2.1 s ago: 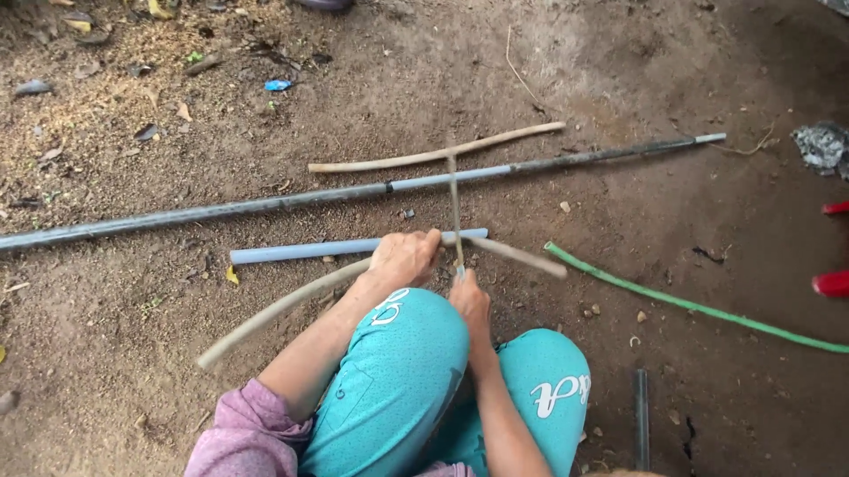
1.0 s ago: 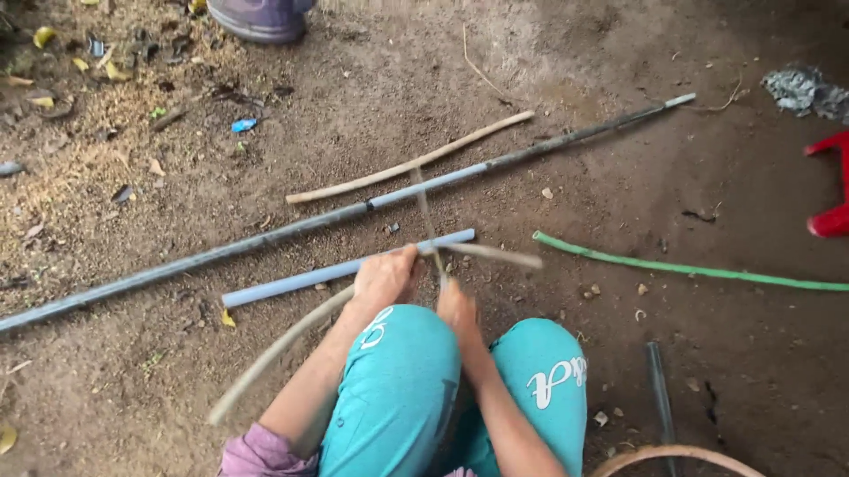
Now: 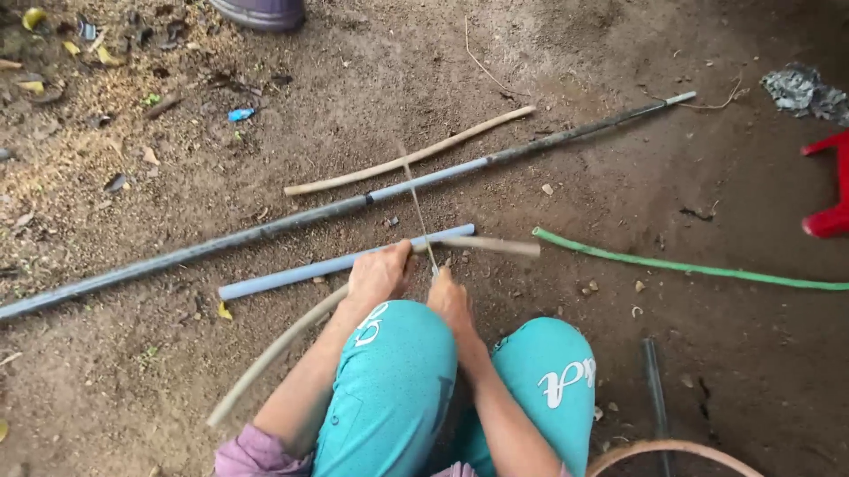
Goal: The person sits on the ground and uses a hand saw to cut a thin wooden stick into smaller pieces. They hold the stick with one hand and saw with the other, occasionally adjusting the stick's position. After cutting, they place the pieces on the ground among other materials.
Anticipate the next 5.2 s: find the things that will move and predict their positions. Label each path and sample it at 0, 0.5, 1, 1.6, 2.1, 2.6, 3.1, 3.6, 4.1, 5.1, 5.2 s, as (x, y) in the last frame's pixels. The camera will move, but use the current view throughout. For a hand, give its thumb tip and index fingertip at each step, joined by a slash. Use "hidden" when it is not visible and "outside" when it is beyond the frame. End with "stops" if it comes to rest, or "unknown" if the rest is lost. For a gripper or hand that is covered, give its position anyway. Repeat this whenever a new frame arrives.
curved beige hose-like stick: (344, 291) (340, 289) (337, 288) (340, 291) (333, 293) (322, 292) (318, 293) (330, 296) stops
thin hand saw: (421, 219) (421, 243) (421, 244) (423, 240) (419, 252) (410, 255) (409, 254) (406, 231) (409, 243) (407, 231) (408, 237)
left hand: (410, 263)/(402, 262) (407, 260)/(396, 261) (409, 258)/(398, 260) (408, 263)/(396, 265) (399, 260)/(386, 265) (391, 261)/(377, 266) (388, 260)/(377, 262) (399, 262)/(383, 267) stops
right hand: (425, 282)/(433, 278) (430, 312)/(435, 314) (435, 313)/(440, 314) (435, 308)/(436, 313) (431, 310)/(434, 320) (433, 321)/(434, 327) (431, 312)/(432, 318) (427, 294)/(428, 301) stops

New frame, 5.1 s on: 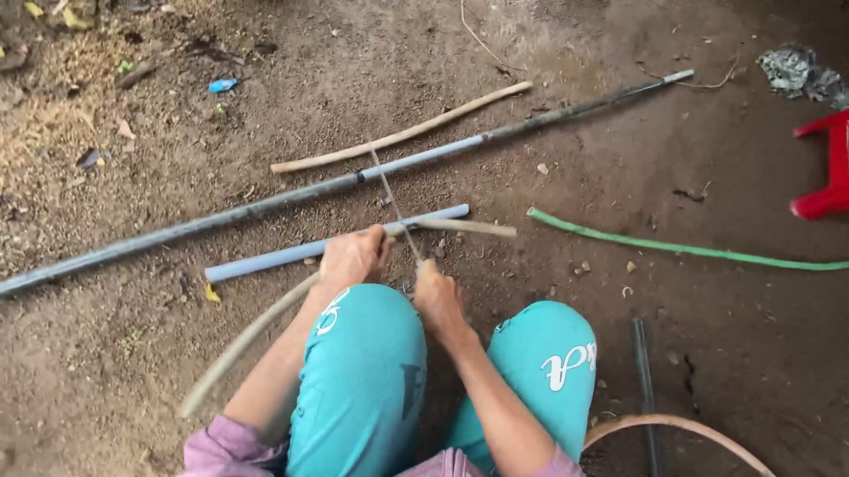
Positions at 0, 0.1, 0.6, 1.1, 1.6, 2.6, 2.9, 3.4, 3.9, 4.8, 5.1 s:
curved beige hose-like stick: (317, 278) (317, 279) (310, 279) (303, 277) (311, 275) (306, 277) (302, 274) (298, 274) (304, 276) stops
thin hand saw: (398, 212) (398, 219) (400, 238) (396, 233) (393, 211) (400, 247) (400, 247) (394, 236) (387, 219) (397, 244) (398, 245)
left hand: (385, 239)/(371, 245) (385, 239)/(371, 247) (383, 238)/(368, 247) (379, 241)/(364, 247) (383, 245)/(370, 243) (372, 236)/(359, 239) (372, 234)/(361, 247) (368, 242)/(361, 241) (374, 239)/(362, 243) (375, 245)/(361, 249) (374, 246)/(361, 252)
right hand: (419, 277)/(418, 282) (419, 281)/(420, 287) (425, 301)/(424, 313) (423, 294)/(423, 303) (419, 278)/(420, 288) (430, 317)/(428, 325) (433, 314)/(432, 328) (427, 304)/(426, 311) (415, 285)/(416, 295) (426, 319)/(423, 323) (424, 309)/(422, 314)

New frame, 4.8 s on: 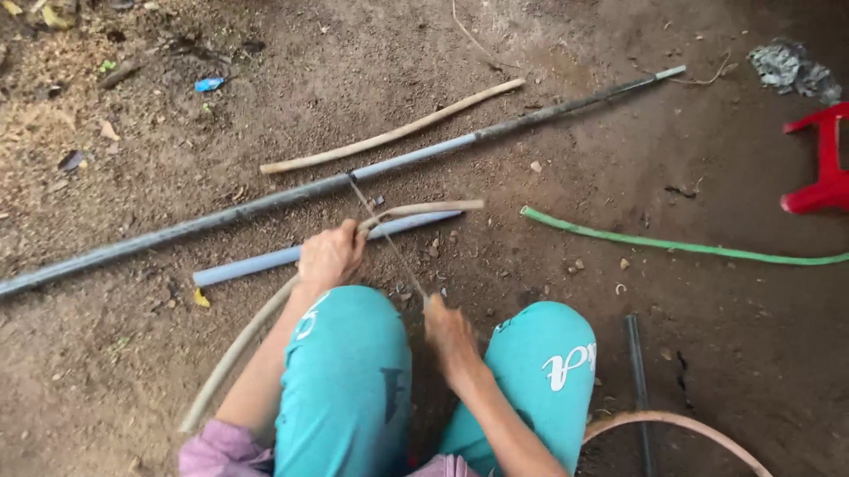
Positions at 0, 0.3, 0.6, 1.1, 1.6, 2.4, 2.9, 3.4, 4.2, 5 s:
curved beige hose-like stick: (296, 281) (300, 283) (301, 286) (307, 281) (298, 283) (302, 277) (302, 283) (304, 293) (303, 290) (310, 306)
thin hand saw: (391, 242) (392, 244) (384, 224) (396, 236) (390, 243) (391, 235) (386, 226) (387, 243) (386, 244) (375, 248)
left hand: (370, 244)/(356, 249) (368, 245)/(355, 251) (373, 245)/(359, 249) (376, 246)/(362, 250) (371, 246)/(357, 250) (371, 249)/(359, 252) (375, 255)/(363, 254) (366, 247)/(350, 255) (371, 260)/(356, 264) (366, 273)/(354, 272)
right hand: (422, 318)/(420, 322) (421, 308)/(419, 313) (411, 292)/(411, 302) (417, 297)/(417, 306) (418, 313)/(418, 320) (410, 294)/(410, 302) (406, 295)/(407, 299) (407, 305)/(410, 312) stops

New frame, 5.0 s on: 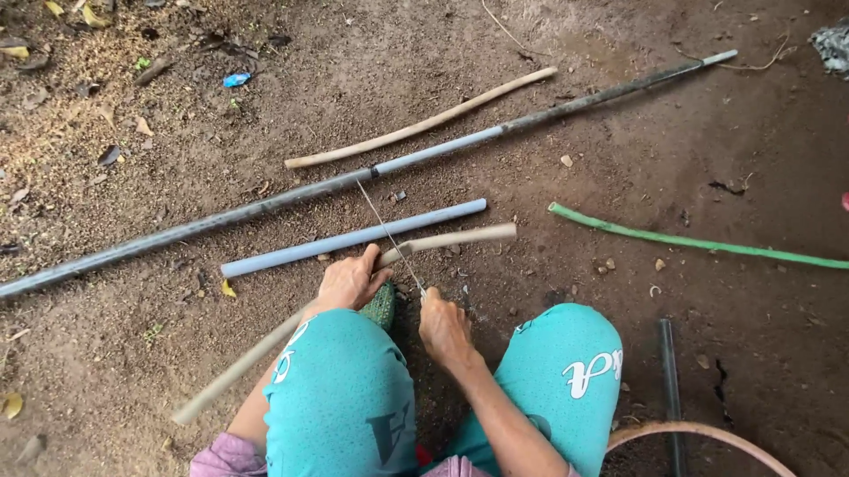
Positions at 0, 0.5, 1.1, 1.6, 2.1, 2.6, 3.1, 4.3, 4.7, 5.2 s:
curved beige hose-like stick: (329, 298) (324, 291) (319, 296) (335, 234) (303, 236) (297, 196) (317, 178) (336, 201) (323, 203) (324, 219)
thin hand saw: (394, 242) (397, 248) (394, 251) (418, 181) (385, 177) (408, 162) (416, 148) (408, 143) (407, 173) (400, 177)
left hand: (385, 267)/(373, 266) (385, 270)/(375, 265) (377, 274)/(367, 273) (395, 218)/(389, 213) (369, 196)/(351, 208) (375, 164)/(368, 177) (395, 146)/(376, 184) (390, 182)/(378, 178) (379, 180)/(366, 181) (373, 193)/(364, 191)
right hand: (423, 301)/(425, 308) (424, 306)/(426, 312) (423, 308)/(421, 316) (458, 259)/(451, 260) (428, 261)/(424, 258) (417, 232)/(414, 231) (427, 216)/(423, 223) (429, 209)/(427, 217) (430, 238)/(429, 248) (429, 243)/(422, 245)

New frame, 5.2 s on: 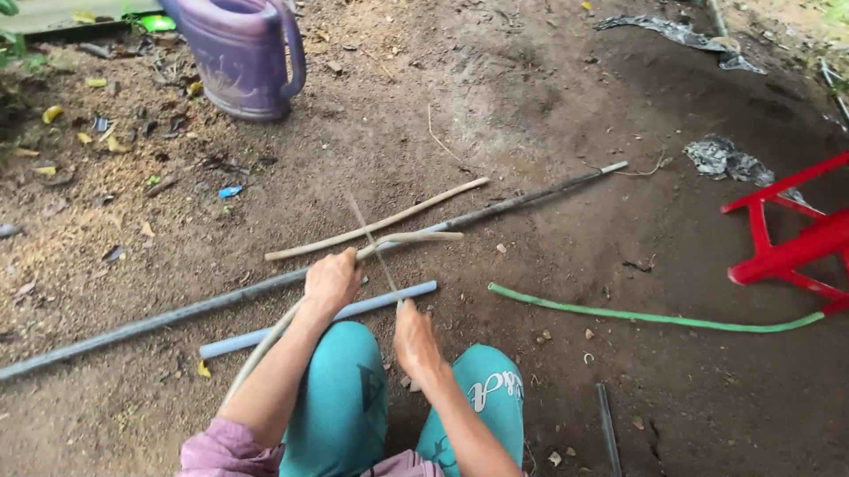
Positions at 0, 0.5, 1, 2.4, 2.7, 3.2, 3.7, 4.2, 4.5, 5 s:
left hand: (356, 269)/(349, 269) (360, 274)/(354, 278) (355, 278)/(350, 277) (366, 281)/(360, 284) (370, 282)/(364, 284) (362, 280)/(355, 283) stops
right hand: (403, 309)/(398, 311) (400, 308)/(397, 312) (406, 323)/(402, 331) (410, 322)/(407, 324) (403, 312)/(402, 321) (404, 326)/(404, 330) (403, 322)/(401, 330) (400, 319)/(399, 327) (401, 322)/(402, 324) (404, 326)/(403, 333)

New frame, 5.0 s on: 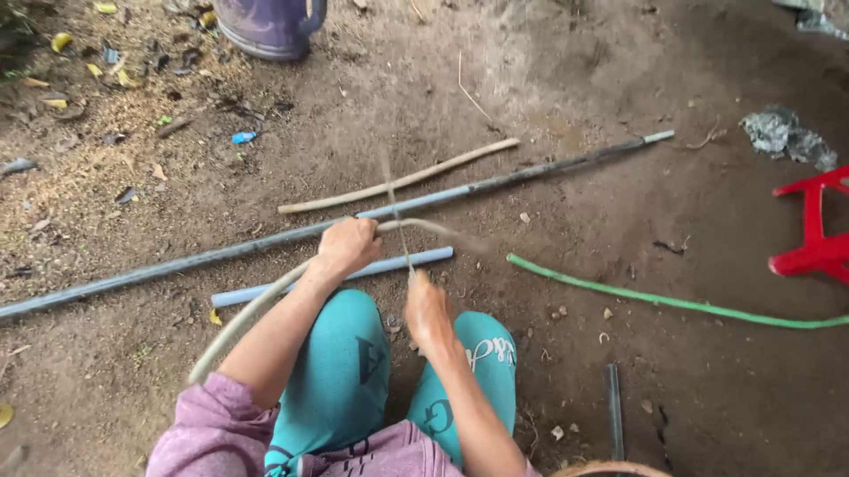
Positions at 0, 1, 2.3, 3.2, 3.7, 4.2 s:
curved beige hose-like stick: (318, 260) (319, 251) (317, 290) (324, 315) (339, 316) (341, 314)
thin hand saw: (398, 219) (410, 219) (404, 266) (406, 310) (419, 290) (423, 284)
left hand: (371, 239)/(363, 242) (381, 227)/(372, 232) (383, 259)/(369, 269) (386, 287)/(372, 296) (399, 301)/(385, 307) (406, 294)/(391, 301)
right hand: (412, 283)/(410, 290) (424, 274)/(417, 281) (416, 324)/(416, 334) (418, 360)/(418, 369) (425, 345)/(420, 354) (428, 342)/(424, 351)

